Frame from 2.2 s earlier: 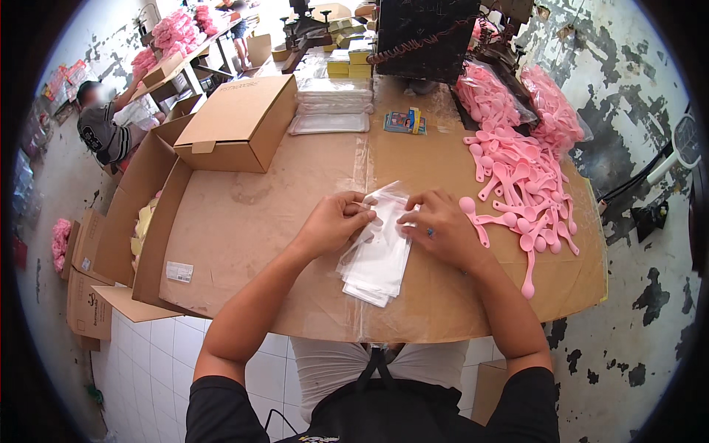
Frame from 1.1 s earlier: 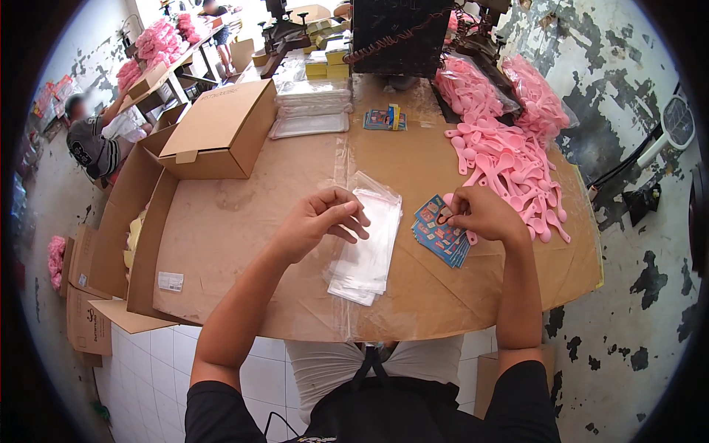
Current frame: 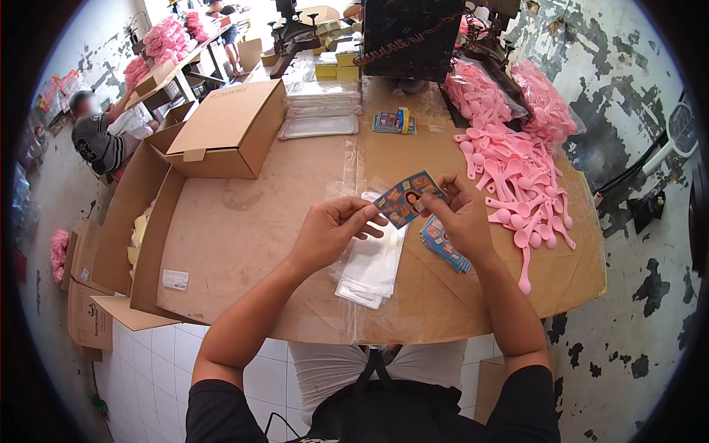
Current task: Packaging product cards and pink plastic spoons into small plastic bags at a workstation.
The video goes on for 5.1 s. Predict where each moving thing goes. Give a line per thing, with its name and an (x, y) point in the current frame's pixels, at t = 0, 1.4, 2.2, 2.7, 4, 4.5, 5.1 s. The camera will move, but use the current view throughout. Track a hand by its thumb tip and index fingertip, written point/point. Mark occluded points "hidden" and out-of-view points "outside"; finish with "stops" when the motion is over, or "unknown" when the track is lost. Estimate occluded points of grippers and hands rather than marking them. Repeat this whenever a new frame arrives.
clear plastic bag: (366, 236) (365, 232) (369, 234) (373, 243) (382, 247) (375, 256) (379, 255)
blue printed card with yellow back: (409, 199) (364, 233) (366, 236) (369, 245) (384, 247) (378, 256) (380, 256)
pink plastic spoon: hidden (466, 217) (447, 191) (411, 230) (365, 285) stops
left hand: (371, 210)/(377, 213) (373, 219)/(376, 201) (375, 219)/(379, 209) (382, 232)/(387, 218) (378, 220)/(382, 192) (379, 232)/(379, 193) (381, 233)/(383, 193)
right hand: (425, 196)/(431, 187) (458, 205)/(466, 198) (456, 194)/(455, 186) (433, 217)/(423, 210) (401, 193)/(403, 185) (391, 198)/(395, 185) (395, 202)/(401, 189)

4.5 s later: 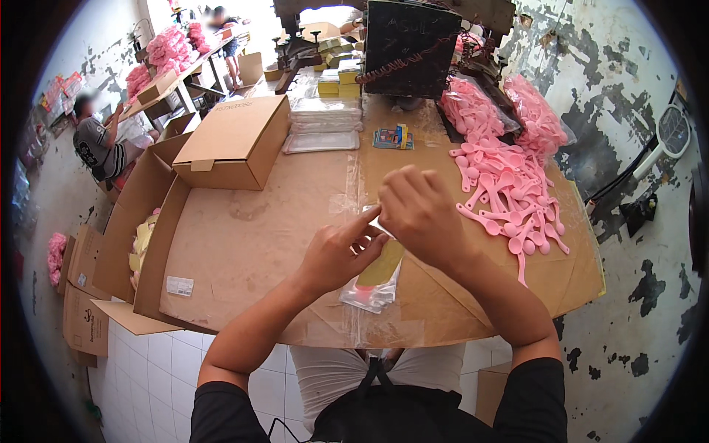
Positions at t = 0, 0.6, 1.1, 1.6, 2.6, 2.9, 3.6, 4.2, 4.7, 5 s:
clear plastic bag: (378, 262) (382, 261) (372, 240) (378, 240) (392, 246) (390, 247) (391, 249) (311, 196) (147, 248) hidden
blue printed card with yellow back: (380, 262) (383, 262) (373, 237) (379, 238) (393, 247) (390, 248) (392, 247) (311, 191) (150, 237) hidden
pink plastic spoon: (367, 290) (368, 287) (367, 263) (373, 264) (388, 275) (387, 277) (389, 277) (318, 233) (138, 262) hidden
left hand: (380, 241)/(380, 205) (383, 241)/(384, 204) (364, 212)/(369, 195) (368, 212)/(374, 212) (379, 224)/(386, 217) (372, 226)/(381, 217) (374, 229)/(382, 221) (286, 197)/(296, 196) (194, 201)/(217, 188) (370, 222)/(362, 205)
right hand: (392, 209)/(396, 197) (396, 212)/(401, 199) (585, 192)/(584, 189) (519, 198)/(519, 177) (409, 224)/(405, 218) (409, 222)/(400, 215) (409, 230)/(402, 219) (402, 239)/(401, 222) (392, 243)/(393, 236) (396, 237)/(397, 230)

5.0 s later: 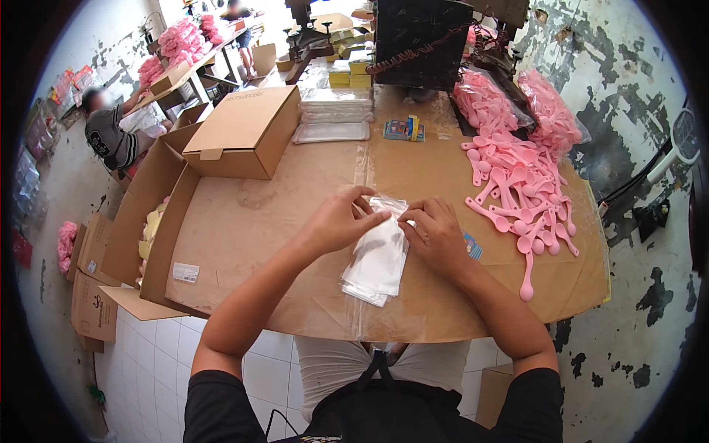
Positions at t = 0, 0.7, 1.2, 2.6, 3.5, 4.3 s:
clear plastic bag: (377, 245) (367, 243) (351, 234) (374, 242) (385, 241) (389, 245)
blue printed card with yellow back: (471, 245) (471, 245) (452, 239) (416, 199) (386, 241) (390, 245)
pink plastic spoon: (489, 214) (489, 214) (489, 214) (489, 214) hidden (450, 209)
left hand: (379, 213)/(371, 195) (363, 203)/(368, 205) (365, 201)/(374, 202) (391, 220)/(396, 219) (392, 229)/(397, 210) (399, 234)/(403, 214)
right hand: (404, 229)/(405, 222) (400, 247)/(400, 240) (454, 229)/(457, 215) (444, 198)/(445, 187) (460, 203)/(459, 200) (454, 190)/(452, 175)

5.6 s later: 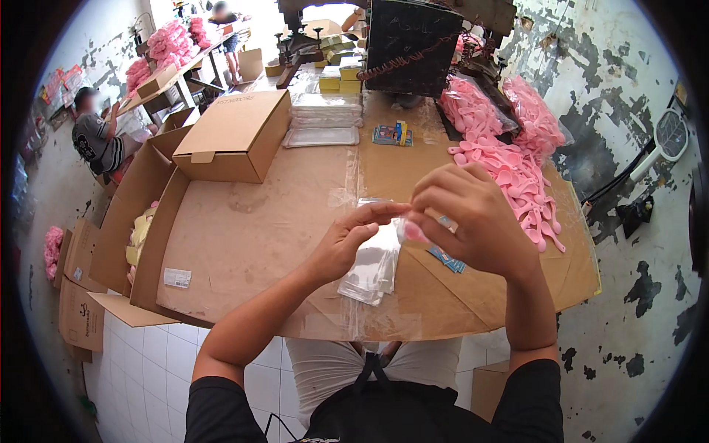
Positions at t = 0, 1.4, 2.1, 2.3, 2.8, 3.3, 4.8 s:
clear plastic bag: (414, 229) (399, 246) (389, 253) (391, 245) (396, 247) (398, 252) hidden
blue printed card with yellow back: (414, 235) (400, 248) (390, 255) (392, 246) (397, 248) (398, 251) hidden
pink plastic spoon: (413, 230) (398, 224) (391, 227) (394, 220) (396, 220) (396, 220) hidden
left hand: (385, 230)/(399, 206) (394, 209)/(402, 209) (382, 215)/(386, 216) (383, 215)/(387, 211) (380, 220)/(389, 214) (382, 224)/(390, 216) (367, 230)/(357, 216)
right hand: (422, 217)/(425, 209) (609, 225)/(613, 214) (403, 229)/(400, 213) (406, 220)/(401, 212) (419, 221)/(409, 214) (416, 223)/(409, 215) (392, 240)/(394, 234)

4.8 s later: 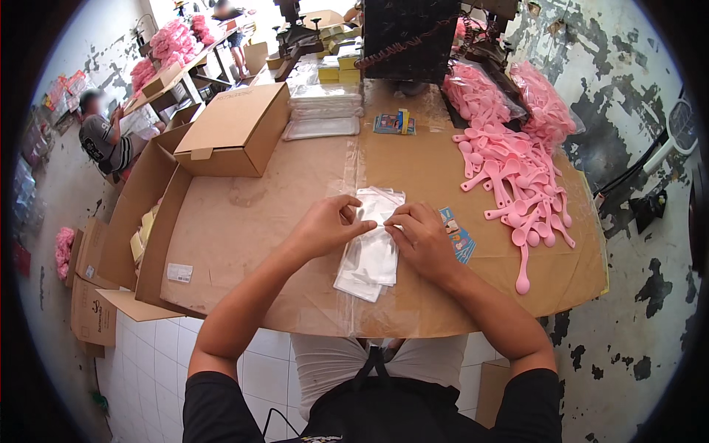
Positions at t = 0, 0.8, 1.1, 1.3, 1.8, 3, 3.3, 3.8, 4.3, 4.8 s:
clear plastic bag: (371, 238) (310, 179) (355, 227) (367, 229) (366, 239) (373, 243) (377, 244) (380, 251) (375, 249) (373, 257)
blue printed card with yellow back: (455, 233) (455, 233) (450, 225) (458, 216) (420, 188) (373, 239) (370, 243) (370, 249) (362, 250) (357, 259)
pink plastic spoon: (477, 178) (477, 178) (477, 178) (477, 178) hidden (469, 183) (453, 179) (404, 198) (416, 192) (389, 208)
left hand: (366, 223)/(356, 208) (311, 177)/(322, 173) (348, 202)/(359, 203) (361, 210)/(369, 219) (377, 219)/(384, 225) (378, 220)/(386, 218) (381, 225)/(389, 222) stops
right hand: (390, 233)/(392, 227) (426, 216)/(429, 201) (448, 228)/(452, 209) (460, 209)/(464, 199) (439, 190)/(448, 188) (472, 191)/(466, 183) (455, 185)/(455, 175) (420, 190)/(428, 159) (439, 176)/(445, 149) (417, 191)/(419, 165)

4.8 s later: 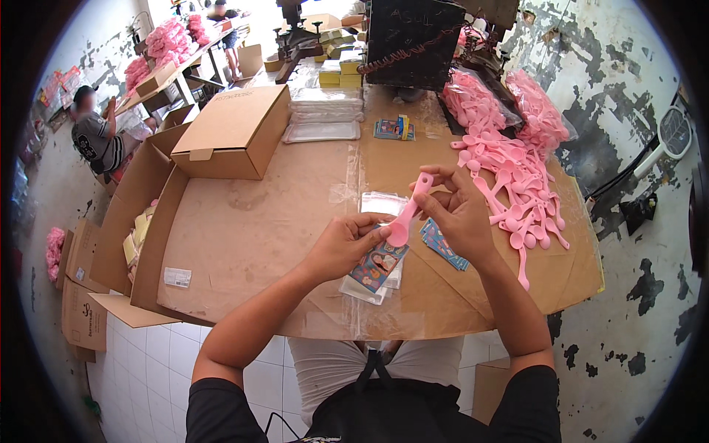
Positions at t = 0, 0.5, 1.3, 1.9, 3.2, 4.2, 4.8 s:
clear plastic bag: (377, 260) (378, 260) (404, 230) (376, 264) (377, 246) (392, 246) (391, 249)
blue printed card with yellow back: (377, 261) (378, 261) (405, 239) (376, 270) (378, 249) (392, 247) (392, 250)
pink plastic spoon: (409, 212) (394, 238) (410, 222) hidden hidden (391, 220) (390, 221)
left hand: (390, 232)/(396, 224) (390, 234)/(400, 225) (391, 248)/(394, 202) (382, 233)/(383, 207) (375, 213)/(380, 216) (372, 222)/(379, 214) (375, 222)/(379, 217)
right hand: (422, 195)/(423, 170) (425, 213)/(425, 196) (423, 209)/(422, 203) (392, 218)/(386, 200) (540, 193)/(539, 180) (410, 217)/(403, 212) (410, 222)/(402, 221)

